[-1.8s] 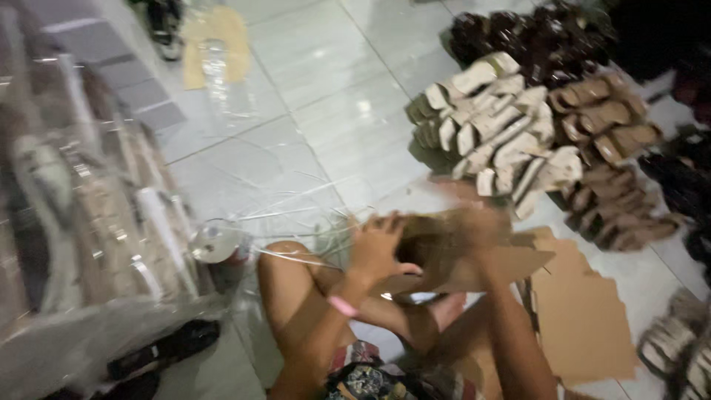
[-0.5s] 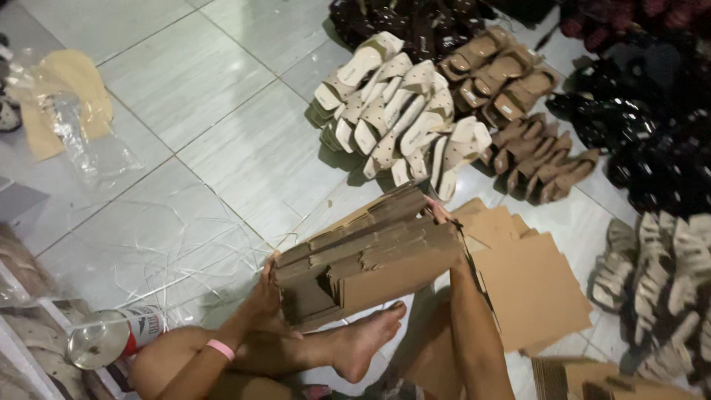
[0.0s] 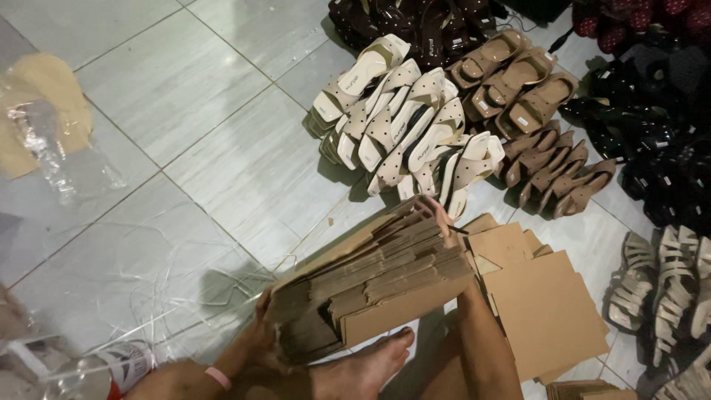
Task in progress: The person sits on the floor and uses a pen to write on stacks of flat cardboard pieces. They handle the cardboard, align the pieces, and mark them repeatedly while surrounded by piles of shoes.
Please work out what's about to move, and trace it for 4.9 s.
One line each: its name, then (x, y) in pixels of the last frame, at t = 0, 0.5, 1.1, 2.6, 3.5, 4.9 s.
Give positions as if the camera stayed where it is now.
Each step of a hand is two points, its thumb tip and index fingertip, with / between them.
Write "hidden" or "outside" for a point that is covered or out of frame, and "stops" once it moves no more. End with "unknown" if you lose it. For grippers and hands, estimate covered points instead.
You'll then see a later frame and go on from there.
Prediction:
large stack of flat cardboard: (370, 280) (369, 294) (377, 297) (357, 295) (330, 271) (330, 271)
black pen: (458, 230) (464, 241) (470, 253) (434, 312) (431, 333) (343, 372)
left hand: (294, 373)/(276, 292) (293, 372)/(278, 290) (293, 362)/(280, 279) (281, 352)/(272, 331) (272, 377)/(254, 362) (290, 373)/(266, 356)
right hand: (442, 207)/(425, 199) (432, 213)/(417, 202) (442, 251)/(436, 255) (436, 294)/(446, 285) (433, 313)/(452, 302) (345, 345)/(341, 328)

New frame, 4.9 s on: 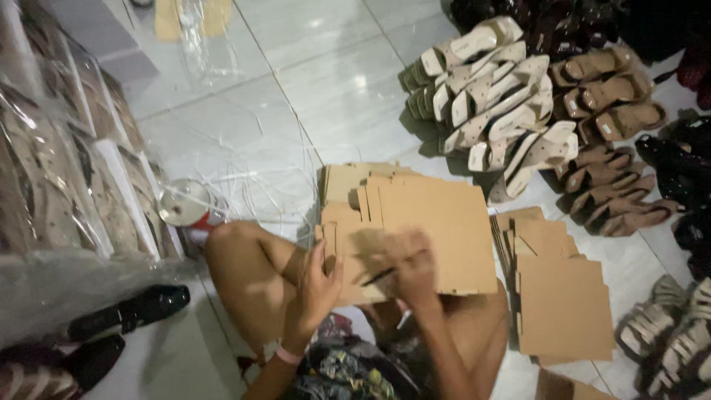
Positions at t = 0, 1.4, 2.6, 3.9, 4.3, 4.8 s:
black pen: (383, 274) (469, 290) (437, 297) (425, 274) (424, 264) (423, 264)
left hand: (339, 262)/(323, 244) (341, 258)/(352, 253) (403, 276)/(406, 251) (363, 250)/(346, 229) (356, 247)/(357, 238) (350, 249)/(359, 236)
right hand: (389, 256)/(393, 237) (477, 270)/(491, 274) (441, 282)/(440, 267) (387, 253)/(393, 256) (388, 247)/(391, 254) (387, 246)/(390, 249)

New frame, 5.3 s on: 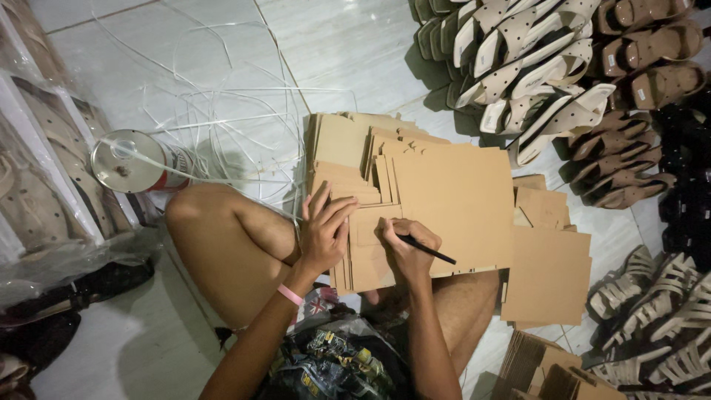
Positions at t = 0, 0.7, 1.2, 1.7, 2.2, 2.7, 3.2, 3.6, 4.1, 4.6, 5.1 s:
flat cardboard box blank: (432, 214) (432, 213) (434, 212) (432, 213) (432, 213) (432, 211) (432, 211) (433, 210) (434, 210) (439, 212) (448, 214)
black pen: (427, 249) (428, 247) (427, 254) (422, 257) (424, 254) (428, 250) (431, 249) (426, 250) (429, 250) (433, 267) (420, 286)
left hand: (344, 218)/(356, 205) (345, 217)/(356, 205) (345, 216)/(355, 207) (344, 217)/(354, 208) (343, 217)/(355, 207) (343, 215)/(355, 206) (343, 215)/(354, 207) (344, 215)/(354, 206) (344, 214)/(356, 206) (349, 214)/(355, 206) (367, 231)/(361, 203)
right hand: (387, 221)/(391, 227) (389, 221)/(392, 228) (387, 230)/(392, 235) (381, 231)/(386, 238) (383, 230)/(388, 235) (386, 228)/(392, 231) (386, 226)/(390, 233) (386, 228)/(390, 235) (389, 226)/(393, 232) (391, 242)/(391, 254) (364, 272)/(373, 279)

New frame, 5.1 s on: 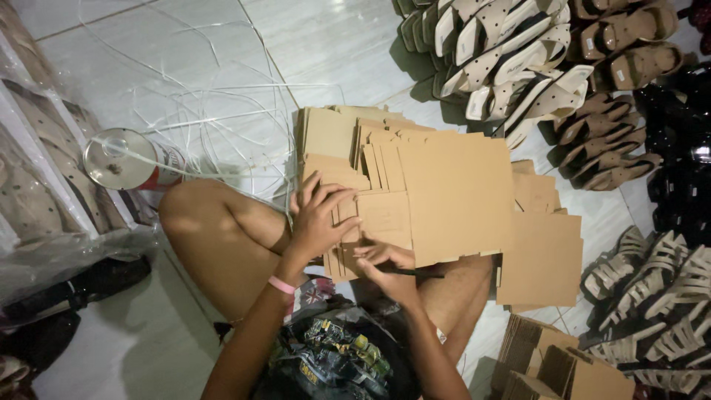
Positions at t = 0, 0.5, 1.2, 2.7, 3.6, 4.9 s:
flat cardboard box blank: (439, 200) (468, 194) stops
black pen: (413, 272) (424, 255) (412, 225) stops
left hand: (360, 220)/(353, 193) (367, 235)/(355, 188) stops
right hand: (358, 260)/(367, 267) (387, 236)/(396, 233) (375, 203)/(380, 204) (377, 212)/(380, 215) stops

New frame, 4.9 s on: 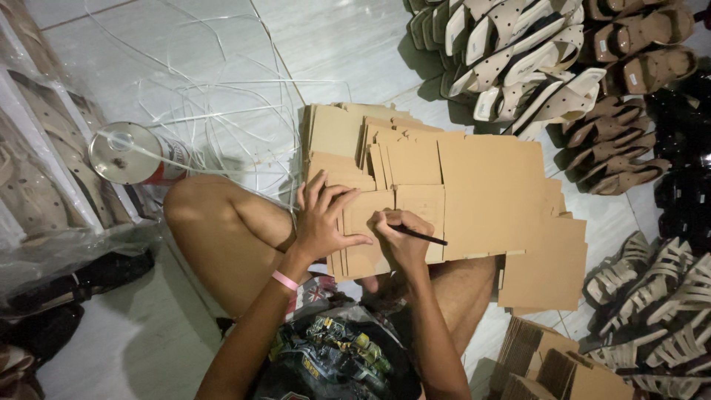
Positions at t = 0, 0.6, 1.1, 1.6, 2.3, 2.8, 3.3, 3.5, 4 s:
large stack of flat cardboard: (361, 146) (361, 146) (361, 146) (361, 146) (409, 215) (396, 208) (377, 158) (349, 97) (325, 59)
small bundle of flat cardboard: (400, 206) (404, 207) (401, 204) (396, 211) (432, 235) (403, 218) (380, 162) (352, 101) (336, 80)
flat cardboard box blank: (473, 200) (473, 200) (477, 210) (486, 220) (568, 284) (555, 249) stops
black pen: (417, 234) (418, 236) (541, 239) (542, 270) (559, 337) (498, 232) (470, 195) (446, 131) (427, 106)
left hand: (371, 244)/(358, 191) (371, 241)/(349, 187) (361, 236)/(340, 208) (379, 248)/(370, 224) (355, 239)/(346, 219) (334, 205)/(326, 187) (311, 141)/(301, 118) (283, 80)/(273, 62) (264, 86)/(222, 59)
right hand: (381, 214)/(385, 217) (383, 214)/(386, 215) (552, 225)/(564, 223) (526, 253)/(548, 241) (577, 340)/(570, 341) (479, 219)/(464, 216) (447, 179)/(429, 179) (423, 112)/(411, 111) (409, 94)/(408, 87)

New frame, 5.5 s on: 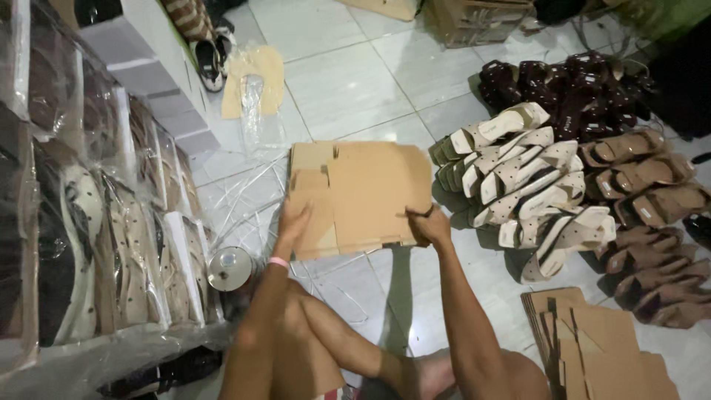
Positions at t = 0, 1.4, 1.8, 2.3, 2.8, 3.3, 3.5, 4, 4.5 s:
small bundle of flat cardboard: (361, 202) (358, 277) (362, 324) (352, 350) (352, 344) stops
black pen: (420, 213) hidden (448, 318) (377, 353) (363, 366) (364, 366) (361, 362) (361, 366) (362, 358)
left hand: (311, 201)/(294, 192) (301, 261)/(281, 245) (302, 336)/(295, 316) (311, 395)/(273, 357) (327, 394)/(279, 362) (328, 388)/(286, 362) (325, 387)/(286, 360) stops
right hand: (407, 211)/(420, 208) (411, 288)/(417, 284) (424, 309)/(448, 289) (381, 337)/(344, 350) (328, 366)/(331, 360) (322, 362)/(335, 370) (319, 361)/(332, 369) stops

